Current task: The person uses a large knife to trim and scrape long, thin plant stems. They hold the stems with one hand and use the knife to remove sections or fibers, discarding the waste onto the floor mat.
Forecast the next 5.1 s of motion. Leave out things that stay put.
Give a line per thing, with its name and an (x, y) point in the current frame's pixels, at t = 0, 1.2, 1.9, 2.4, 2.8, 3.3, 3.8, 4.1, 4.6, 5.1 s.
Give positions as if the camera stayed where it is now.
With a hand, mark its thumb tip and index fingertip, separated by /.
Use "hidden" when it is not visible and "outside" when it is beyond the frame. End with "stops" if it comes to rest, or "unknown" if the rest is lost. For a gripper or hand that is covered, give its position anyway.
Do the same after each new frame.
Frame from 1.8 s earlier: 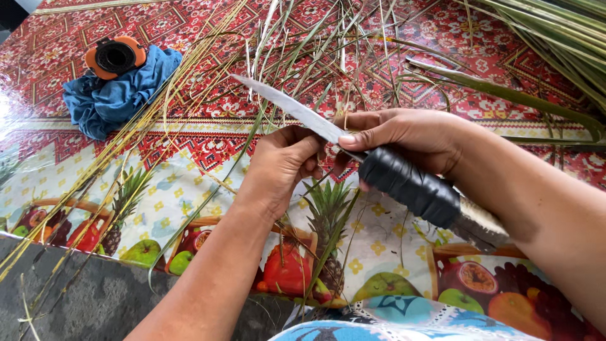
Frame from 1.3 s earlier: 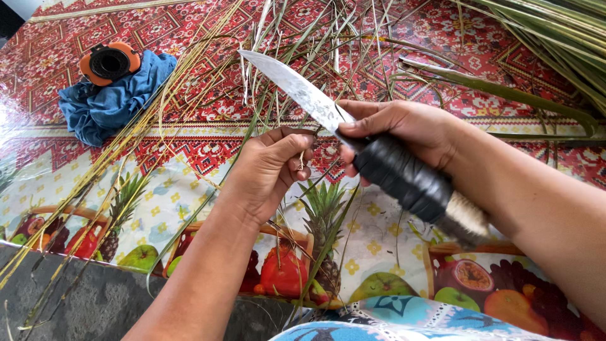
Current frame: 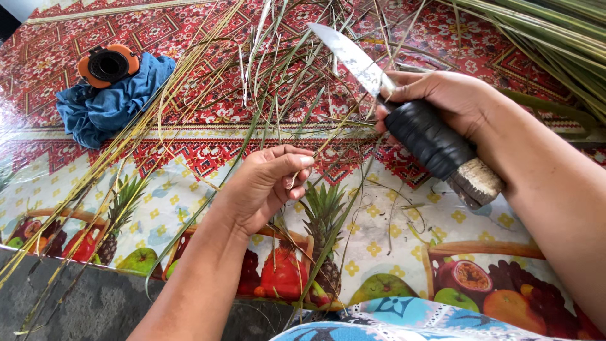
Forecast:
large knife with black-wrapped handle: (398, 116) (381, 162) (427, 120) (429, 121) (447, 107) (443, 105) (443, 109) (447, 109) (456, 106) (427, 147)
long thin plant stem: (341, 128) (339, 135) (373, 101) (367, 109) (341, 124) (334, 119) (338, 122) (347, 123) (378, 124) (366, 124)
left hand: (305, 160)/(309, 157) (326, 125)/(335, 125) (343, 121)/(357, 132) (332, 129)/(335, 141) (295, 140)/(296, 153) (279, 137)/(285, 153) (289, 139)/(289, 152) (301, 134)/(301, 149) (344, 148)/(347, 157) (342, 127)/(348, 134)
right hand: (385, 91)/(369, 87) (356, 135)/(329, 112) (415, 92)/(394, 68) (419, 95)/(393, 73) (434, 81)/(428, 58) (435, 81)/(438, 61) (429, 82)/(421, 71) (430, 84)/(422, 68) (442, 82)/(434, 64) (408, 119)/(389, 109)

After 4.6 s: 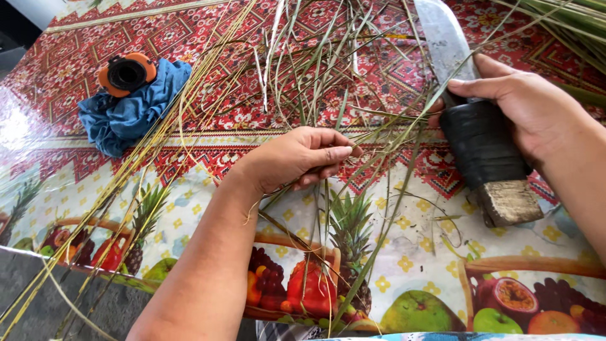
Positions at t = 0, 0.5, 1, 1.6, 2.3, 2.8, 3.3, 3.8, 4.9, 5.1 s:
large knife with black-wrapped handle: (467, 109) (435, 151) (426, 154) (460, 112) (436, 130) (395, 168) (436, 129) (462, 122) (440, 159) (454, 132)
long thin plant stem: (383, 127) (371, 127) (370, 131) (344, 122) (354, 106) (350, 121) (370, 125) (374, 105) (359, 105) (371, 114)
left hand: (347, 152)/(351, 160) (345, 131)/(352, 137) (344, 134)/(358, 139) (296, 148)/(313, 153) (326, 123)/(329, 127) (337, 124)/(358, 112) (346, 122)/(347, 126) (349, 125)/(353, 123) (356, 126)/(357, 133) (349, 130)/(361, 143)
right hand: (452, 83)/(445, 65) (414, 123)/(396, 112) (404, 123)/(384, 110) (449, 89)/(442, 79) (426, 103)/(423, 79) (381, 145)/(349, 107) (426, 106)/(407, 90) (446, 86)/(432, 93) (412, 131)/(373, 101) (434, 110)/(400, 75)

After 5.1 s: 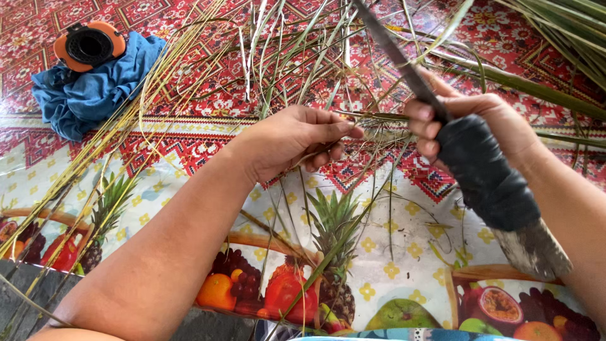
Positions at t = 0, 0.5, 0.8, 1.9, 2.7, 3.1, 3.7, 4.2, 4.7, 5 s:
large knife with black-wrapped handle: (455, 127) (414, 153) (416, 173) (442, 121) (416, 161) (430, 144) (448, 128) (450, 122) (444, 126) (451, 120)
long thin plant stem: (371, 107) (367, 110) (368, 110) (349, 114) (362, 136) (364, 120) (360, 115) (334, 124) (323, 129) (322, 128)
left hand: (348, 124)/(360, 138) (356, 115)/(359, 121) (352, 120)/(360, 123) (297, 138)/(299, 144) (367, 127)/(369, 131) (356, 124)/(361, 125) (343, 125)/(346, 127) (311, 135)/(313, 138) (300, 145)/(303, 149) (297, 143)/(303, 149)
right hand: (437, 105)/(402, 67) (406, 113)/(384, 126) (387, 129)/(351, 112) (436, 80)/(416, 63) (398, 114)/(375, 100) (409, 104)/(388, 101) (432, 88)/(419, 85) (435, 82)/(430, 85) (426, 87)/(420, 99) (439, 80)/(435, 88)

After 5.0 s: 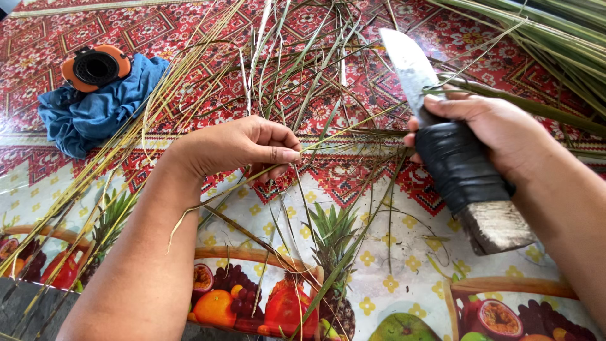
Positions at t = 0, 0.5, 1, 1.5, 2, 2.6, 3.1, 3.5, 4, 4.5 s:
large knife with black-wrapped handle: (442, 134) (470, 122) (468, 124) (463, 124) (458, 121) (457, 119) (474, 104) (466, 109) (427, 172) (461, 150)
long thin plant stem: (320, 142) (331, 137) (336, 142) (338, 138) (335, 137) (340, 142) (372, 134) (388, 125) (374, 125) (396, 120)
left hand: (296, 156)/(301, 162) (302, 154)/(304, 162) (304, 156)/(305, 164) (300, 154)/(304, 164) (297, 150)/(308, 162) (311, 157)/(332, 150) (350, 149)/(356, 156) (371, 140)/(371, 155) (374, 127)/(376, 136) (380, 121)/(385, 139)
right hand: (430, 98)/(426, 105) (458, 86)/(455, 91) (455, 89)/(446, 94) (454, 92)/(440, 101) (450, 92)/(437, 78) (451, 91)/(438, 91) (471, 76)/(458, 72) (457, 83)/(444, 87) (401, 138)/(371, 118) (449, 114)/(435, 88)

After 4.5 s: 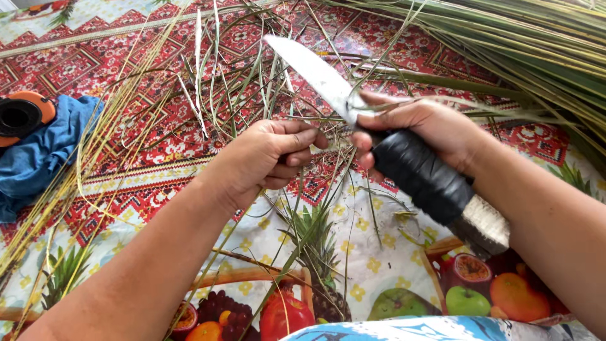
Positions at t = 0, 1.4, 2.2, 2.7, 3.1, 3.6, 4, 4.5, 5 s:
large knife with black-wrapped handle: (386, 144) (400, 123) (406, 126) (364, 190) (366, 180) (382, 156) (392, 135) (418, 104) (387, 146)
long thin plant stem: (327, 128) (277, 167) (267, 170) (301, 161) (309, 143) (319, 133) (324, 126) (331, 121) (310, 134)
left hand: (312, 132)/(321, 147) (246, 196)/(258, 206) (246, 190)/(255, 197) (299, 158)/(309, 161) (305, 153)/(313, 161) (303, 157)/(311, 156) (302, 158)/(309, 158) (300, 160)/(307, 160) (291, 161)/(292, 164)
right hand: (369, 115)/(354, 93) (382, 99)/(371, 80) (385, 98)/(375, 107) (332, 157)/(298, 147) (339, 144)/(316, 129) (360, 118)/(339, 108) (375, 101)/(367, 99) (406, 71)/(392, 74) (378, 119)/(345, 114)

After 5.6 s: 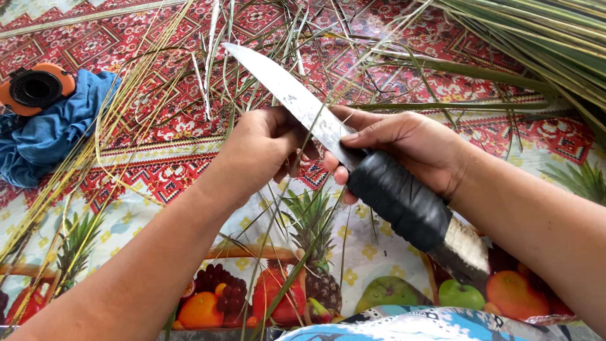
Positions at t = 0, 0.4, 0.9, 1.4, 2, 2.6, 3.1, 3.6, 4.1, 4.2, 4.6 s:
large knife with black-wrapped handle: (364, 168) (365, 165) (361, 163) (385, 127) (399, 103) (404, 103) (388, 116) (396, 113) (405, 106) (404, 108) (398, 121)
long thin plant stem: (311, 133) (316, 130) (316, 134) (313, 110) (289, 119) (273, 139) (306, 109) (320, 105) (280, 121) (279, 124) (286, 119)
left hand: (303, 135)/(313, 137) (311, 138)/(317, 146) (306, 138)/(318, 142) (298, 134)/(311, 133) (256, 152)/(269, 149) (224, 182)/(240, 178) (294, 122)/(302, 118) (310, 114)/(317, 114) (265, 126)/(273, 126) (264, 127)/(266, 134) (280, 122)/(279, 129)
right hand: (351, 138)/(313, 113) (354, 136)/(311, 125) (349, 131)/(320, 106) (377, 97)/(351, 73) (399, 78)/(376, 55) (402, 75)/(388, 47) (382, 88)/(372, 53) (391, 88)/(382, 60) (404, 82)/(401, 56) (402, 85)/(392, 58) (394, 95)/(364, 77)

